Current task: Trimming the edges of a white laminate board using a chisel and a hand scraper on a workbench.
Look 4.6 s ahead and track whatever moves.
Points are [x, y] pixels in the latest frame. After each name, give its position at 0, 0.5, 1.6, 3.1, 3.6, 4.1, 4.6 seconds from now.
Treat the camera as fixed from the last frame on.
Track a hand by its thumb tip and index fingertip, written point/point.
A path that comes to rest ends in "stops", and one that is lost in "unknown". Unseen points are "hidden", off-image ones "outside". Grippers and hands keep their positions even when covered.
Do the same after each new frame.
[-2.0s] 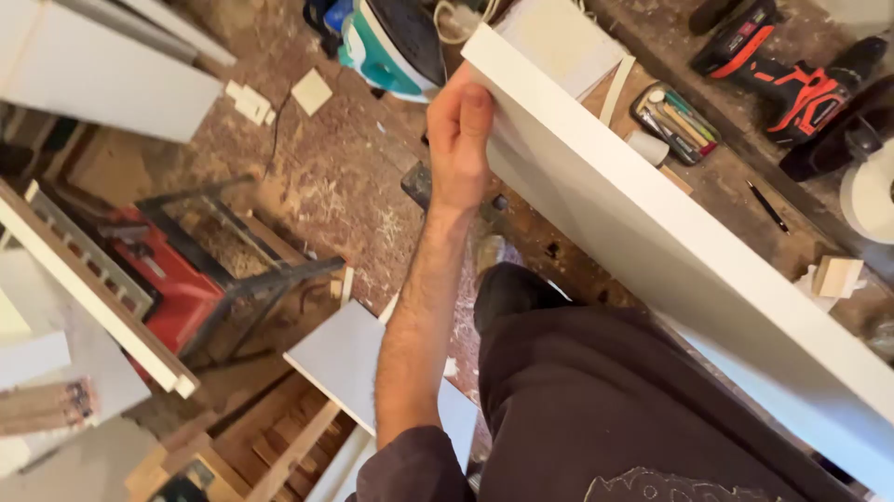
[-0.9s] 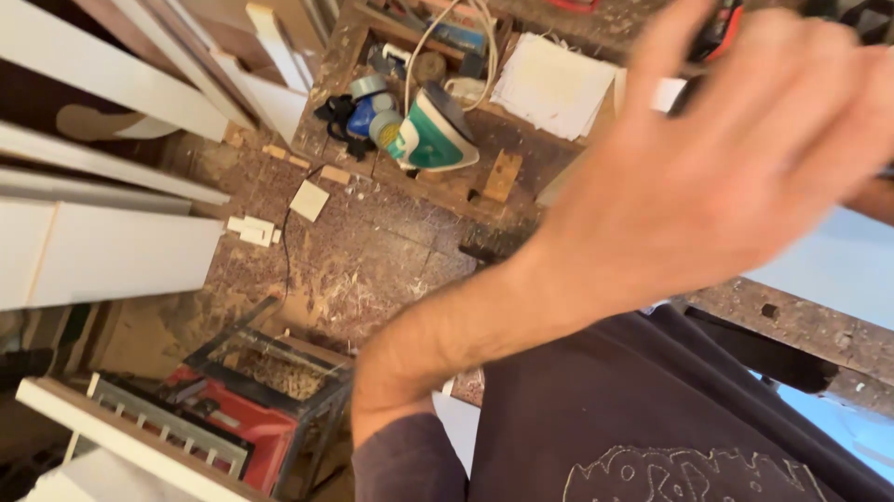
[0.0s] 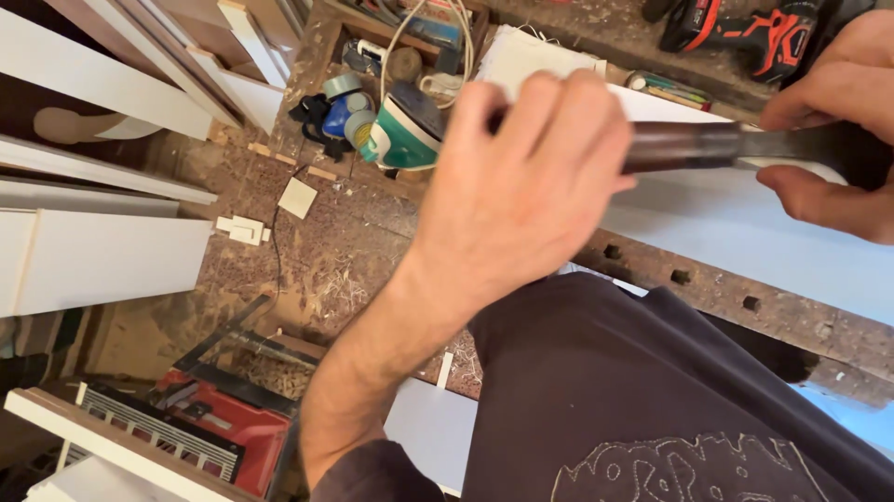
white laminate board: [775, 230] [776, 224] [680, 179] [654, 161] [660, 169] [658, 178] [648, 189]
wide chisel with wooden handle: [726, 145] [595, 164] [446, 213] [546, 215] [542, 214] [537, 225] [535, 213]
left hand: [650, 166]/[600, 110] [521, 200]/[463, 137] [470, 206]/[440, 132] [540, 236]/[546, 102] [541, 234]/[546, 100] [527, 238]/[539, 114] [527, 238]/[536, 125]
right hand: [767, 177]/[767, 119] [781, 203]/[745, 43] [669, 171]/[682, 113] [663, 176]/[634, 117] [659, 178]/[637, 122] [654, 187]/[632, 131] [648, 201]/[631, 140]

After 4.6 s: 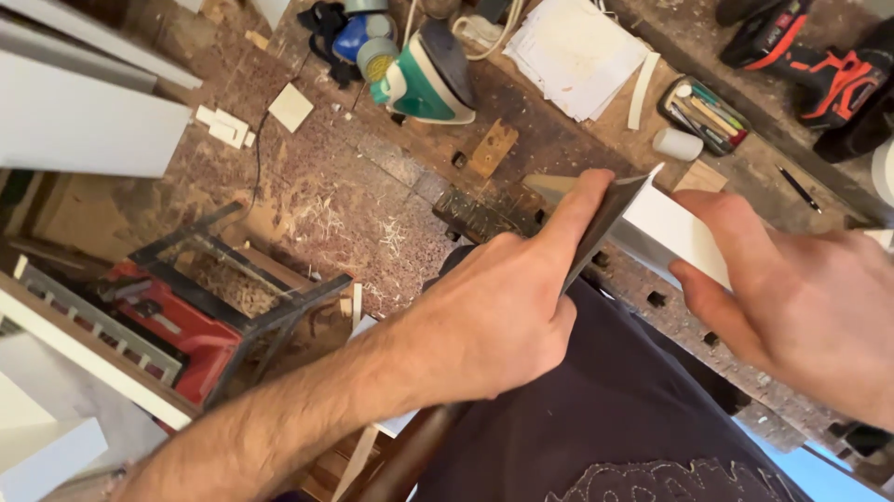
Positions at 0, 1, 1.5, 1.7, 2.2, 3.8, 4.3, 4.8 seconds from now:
white laminate board: [691, 258] [685, 260] [677, 264] [682, 257] [739, 255] [855, 300] [836, 272] [848, 272]
wide chisel with wooden handle: [573, 272] [555, 274] [558, 225] [523, 169] [561, 124] outside outside outside
left hand: [558, 303]/[601, 165] [523, 310]/[590, 168] [537, 262]/[575, 154] [544, 179]/[574, 151] [556, 132]/[569, 134] [849, 80]/outside outside/[801, 27] outside
right hand: [687, 270]/[692, 198] [685, 261]/[694, 186] [690, 271]/[703, 192] [705, 282]/[720, 204] [698, 278]/[729, 221] outside outside outside

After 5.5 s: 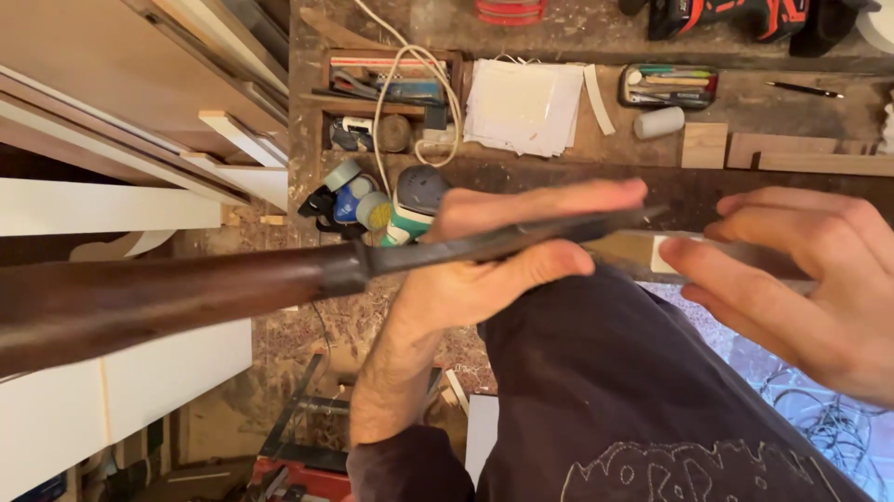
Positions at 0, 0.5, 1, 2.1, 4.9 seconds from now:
white laminate board: [754, 258] [739, 251] [711, 240] [763, 253] hidden
wide chisel with wooden handle: [356, 265] [370, 233] [410, 210] [413, 185] outside
left hand: [589, 249]/[625, 188] [582, 263]/[638, 220] [541, 252]/[615, 219] [604, 255]/[665, 225] outside
right hand: [696, 275]/[679, 236] [710, 280]/[677, 250] [720, 286]/[691, 260] [797, 315]/[703, 285] unknown

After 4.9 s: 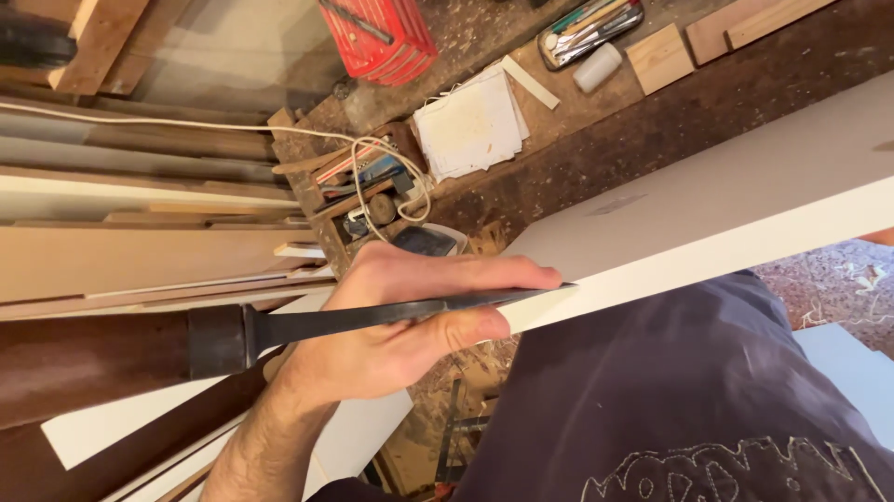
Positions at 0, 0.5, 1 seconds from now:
wide chisel with wooden handle: [251, 335] [280, 330] [350, 264]
left hand: [507, 326]/[543, 280] [531, 324]/[568, 282] [630, 282]/[668, 243]

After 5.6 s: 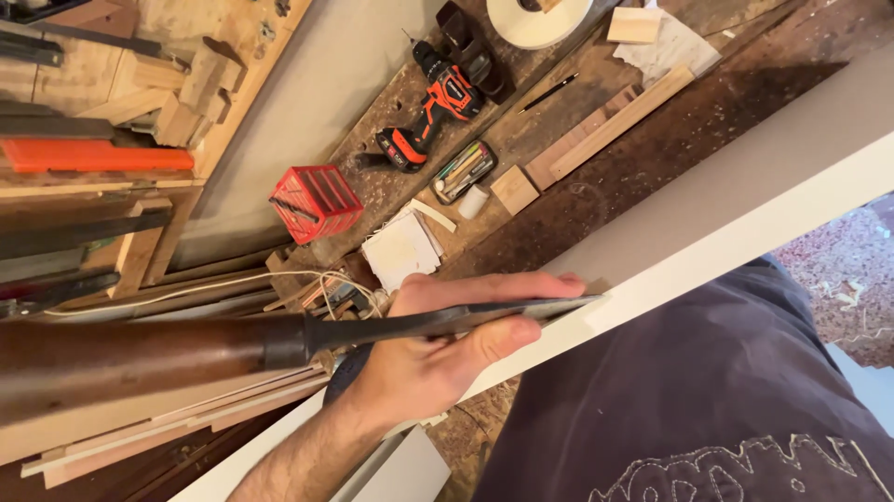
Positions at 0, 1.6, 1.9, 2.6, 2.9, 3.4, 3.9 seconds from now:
wide chisel with wooden handle: [307, 339] [526, 108] outside hidden hidden hidden hidden
left hand: [536, 326]/[564, 287] outside outside unknown

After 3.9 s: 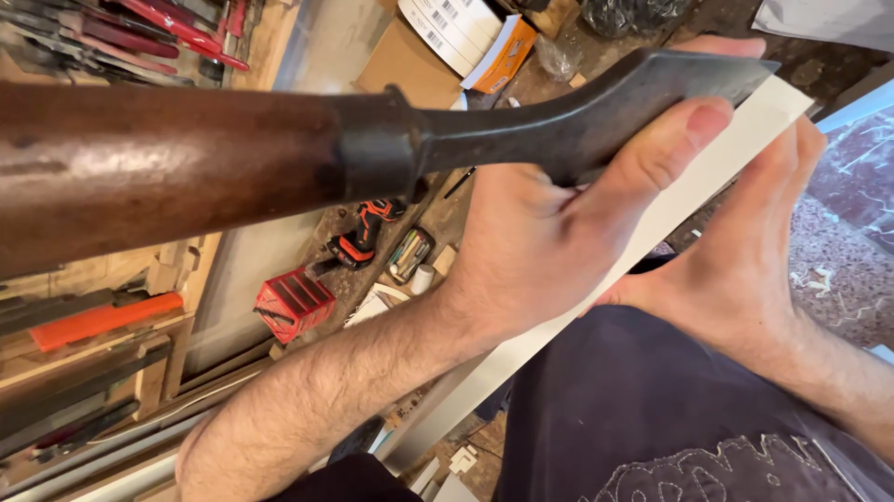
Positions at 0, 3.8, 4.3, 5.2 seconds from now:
white laminate board: [594, 279] hidden hidden [535, 372]
wide chisel with wooden handle: [398, 142] outside outside outside
left hand: [696, 116]/[738, 78] outside outside outside/[850, 232]

